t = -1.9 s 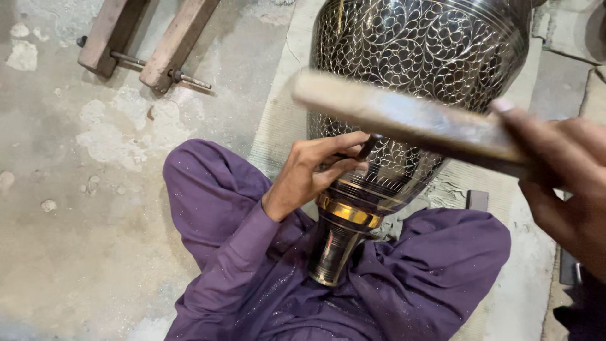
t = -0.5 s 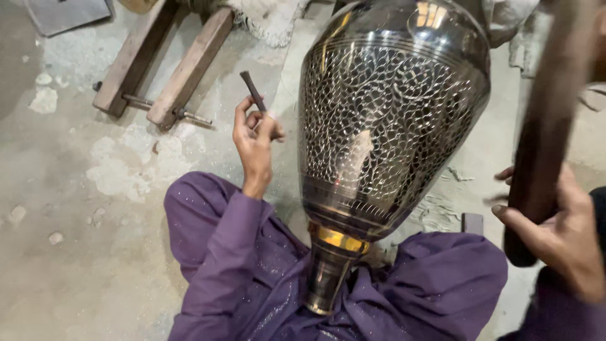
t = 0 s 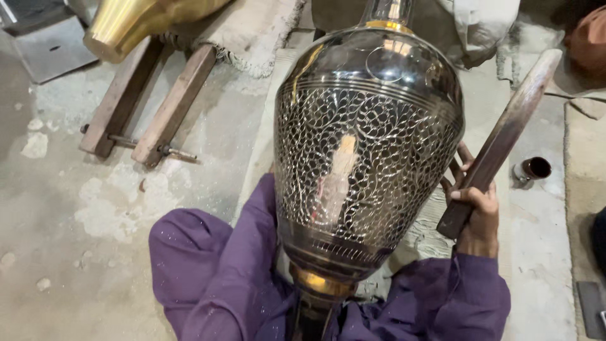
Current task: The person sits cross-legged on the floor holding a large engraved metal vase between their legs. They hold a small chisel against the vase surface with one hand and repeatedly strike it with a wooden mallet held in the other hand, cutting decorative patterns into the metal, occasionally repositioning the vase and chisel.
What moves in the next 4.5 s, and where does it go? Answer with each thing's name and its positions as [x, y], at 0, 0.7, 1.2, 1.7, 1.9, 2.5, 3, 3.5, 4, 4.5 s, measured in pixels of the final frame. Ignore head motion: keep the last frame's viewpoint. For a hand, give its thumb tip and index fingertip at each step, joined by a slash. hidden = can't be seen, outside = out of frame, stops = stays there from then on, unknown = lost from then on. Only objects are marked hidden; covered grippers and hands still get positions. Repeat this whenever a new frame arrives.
small dark metal chisel: [243, 115] [256, 97] [259, 91] [244, 134] [246, 196] [329, 209] [368, 210] [332, 163] [367, 187] [378, 196]
flat wooden mallet stick: [499, 144] [458, 150] [467, 174] [478, 204] [511, 281] [451, 268] [451, 253] [460, 257] [494, 246] [504, 192]
left hand: [301, 94]/[318, 104] [266, 83]/[282, 86] [273, 77]/[286, 79] [247, 119]/[262, 138] [249, 190]/[258, 184] [333, 231]/[330, 183] [354, 224]/[376, 195] [336, 194]/[332, 148] [360, 206]/[373, 172] [364, 212]/[382, 180]
right hand: [460, 199]/[464, 171] [426, 174]/[424, 165] [429, 160]/[411, 164] [437, 237]/[443, 211] [436, 297]/[451, 271] [404, 287]/[409, 288] [404, 303]/[417, 288] [408, 306]/[419, 304] [423, 295]/[430, 293] [469, 265]/[493, 250]

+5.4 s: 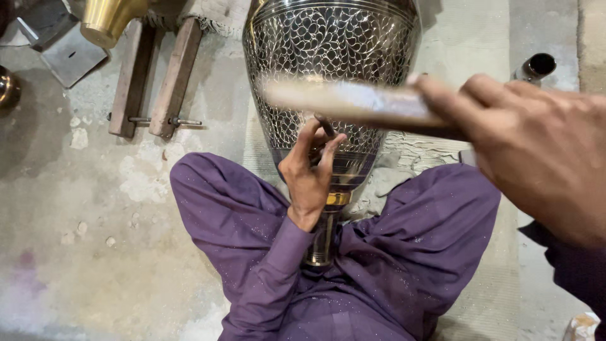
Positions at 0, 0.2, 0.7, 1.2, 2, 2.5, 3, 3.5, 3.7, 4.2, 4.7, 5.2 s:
small dark metal chisel: [327, 128] [324, 127] [326, 130] [366, 119] [341, 122] [336, 126] [303, 123] [380, 141] [385, 143] [388, 145] [384, 142] [379, 142]
flat wooden mallet stick: [379, 106] [374, 96] [359, 103] [434, 77] [443, 120] [404, 101] [466, 84] [454, 145] [458, 151] [530, 111] [496, 111] [462, 114]
left hand: [336, 138]/[321, 115] [336, 138]/[315, 114] [336, 139]/[318, 118] [350, 138]/[364, 108] [344, 139]/[339, 106] [340, 138]/[333, 110] [320, 131]/[299, 108] [362, 157]/[381, 126] [356, 156]/[388, 128] [354, 152]/[390, 128] [358, 156]/[383, 126] [356, 159]/[377, 129]
right hand: [460, 123]/[433, 89] [466, 109]/[435, 71] [465, 129]/[438, 85] [475, 131]/[495, 82] [476, 167]/[477, 116] [485, 128]/[480, 99] [485, 153]/[494, 95] [427, 209]/[451, 188] [419, 208]/[433, 200] [444, 194]/[454, 201] [447, 182]/[458, 185] [451, 180]/[464, 175]

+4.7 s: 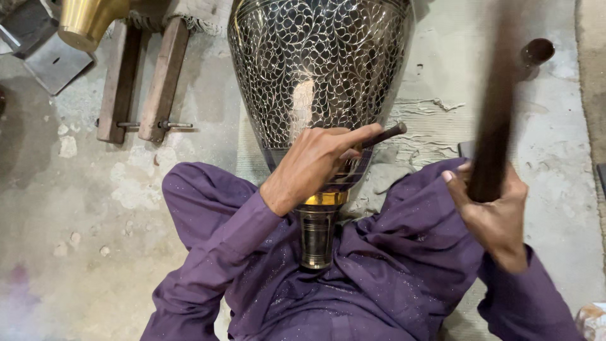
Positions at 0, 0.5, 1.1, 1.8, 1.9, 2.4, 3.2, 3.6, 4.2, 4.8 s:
small dark metal chisel: [381, 137] [375, 137] [371, 142] [377, 137] [379, 137] [373, 138] [370, 142] [373, 134] [371, 138] [365, 138]
flat wooden mallet stick: [496, 99] [460, 104] [516, 107] [454, 103] [544, 102] [541, 81] [524, 83] [471, 82] [463, 91] [474, 93]
left hand: [355, 152]/[379, 120] [352, 156]/[373, 123] [352, 160]/[367, 129] [348, 152]/[378, 121] [350, 154]/[376, 123] [353, 156]/[370, 123] [349, 159]/[365, 126] [352, 152]/[372, 118] [348, 154]/[366, 120] [348, 156]/[360, 122]
right hand: [447, 176]/[459, 178] [451, 173]/[465, 168] [449, 184]/[464, 172] [460, 174]/[474, 162] [455, 175]/[468, 164] [456, 171]/[477, 166] [455, 174]/[468, 167] [454, 169]/[491, 140] [446, 152]/[482, 123] [453, 170]/[471, 126]

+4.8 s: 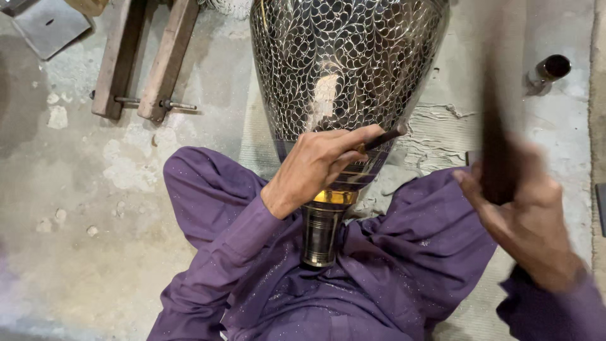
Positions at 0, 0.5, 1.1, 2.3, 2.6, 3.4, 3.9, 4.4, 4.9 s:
flat wooden mallet stick: [497, 104] [471, 91] [538, 88] [421, 121] [455, 96] [416, 121] [414, 120] [474, 81] [533, 72]
left hand: [361, 155]/[378, 122] [361, 150]/[390, 117] [359, 151]/[387, 121] [356, 157]/[370, 126] [361, 153]/[386, 120] [356, 152]/[373, 121] [355, 156]/[371, 127] [357, 150]/[380, 117] [357, 157]/[378, 122]
right hand: [466, 180]/[490, 137] [469, 180]/[513, 136] [469, 164]/[495, 136] [475, 168]/[478, 132] [480, 163]/[512, 115] [474, 161]/[485, 118] [470, 163]/[480, 124] [476, 164]/[518, 112] [482, 160]/[498, 115]

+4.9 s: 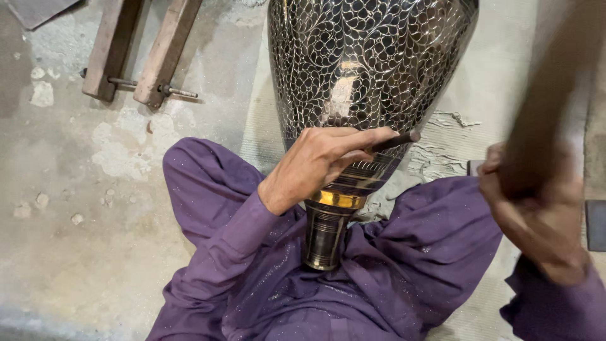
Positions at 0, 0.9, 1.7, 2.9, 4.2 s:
small dark metal chisel: [393, 143] [382, 142] [389, 140] [374, 141] [366, 145]
flat wooden mallet stick: [552, 90] [432, 118] [451, 106] [544, 71] [413, 131]
left hand: [367, 162]/[394, 128] [361, 159]/[377, 129] [363, 153]/[391, 127] [357, 157]/[369, 126] [353, 155]/[369, 136]
right hand: [491, 173]/[513, 130] [492, 163]/[501, 131] [488, 165]/[513, 120] [485, 157]/[512, 109] [497, 176]/[490, 125]

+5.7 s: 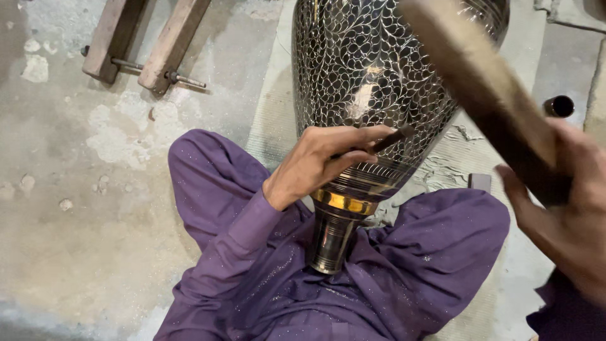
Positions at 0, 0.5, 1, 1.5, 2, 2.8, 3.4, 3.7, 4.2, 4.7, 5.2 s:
large engraved black metal vase: [390, 57] [390, 57] [390, 57] [390, 57] [390, 57] [384, 74] [384, 81] [390, 76] [387, 69] [388, 65] [388, 65]
small dark metal chisel: [389, 141] [387, 151] [379, 147] [373, 145] [369, 146] [305, 76] [267, 33] [273, 25] [272, 24] [258, 77] [378, 133]
flat wooden mallet stick: [488, 95] [441, 138] [422, 129] [420, 124] [433, 134] [504, 106] [463, 123] [464, 123] [452, 123] [571, 210] [516, 181]
left hand: [369, 160]/[389, 128] [369, 161]/[396, 139] [369, 162]/[384, 134] [362, 162]/[374, 134] [358, 163]/[369, 129] [315, 48]/[338, 59] [281, 20]/[294, 23] [288, 8]/[299, 9] outside/[305, 4] [259, 74]/[271, 87] [377, 152]/[386, 98]
right hand: [501, 171]/[543, 117] [528, 181]/[537, 127] [514, 171]/[512, 117] [504, 169]/[499, 112] [502, 181]/[502, 128] [471, 161]/[470, 134] [445, 138]/[441, 144] [438, 138]/[431, 135] [428, 131]/[422, 135] [596, 188]/[604, 179] [447, 219]/[464, 206]

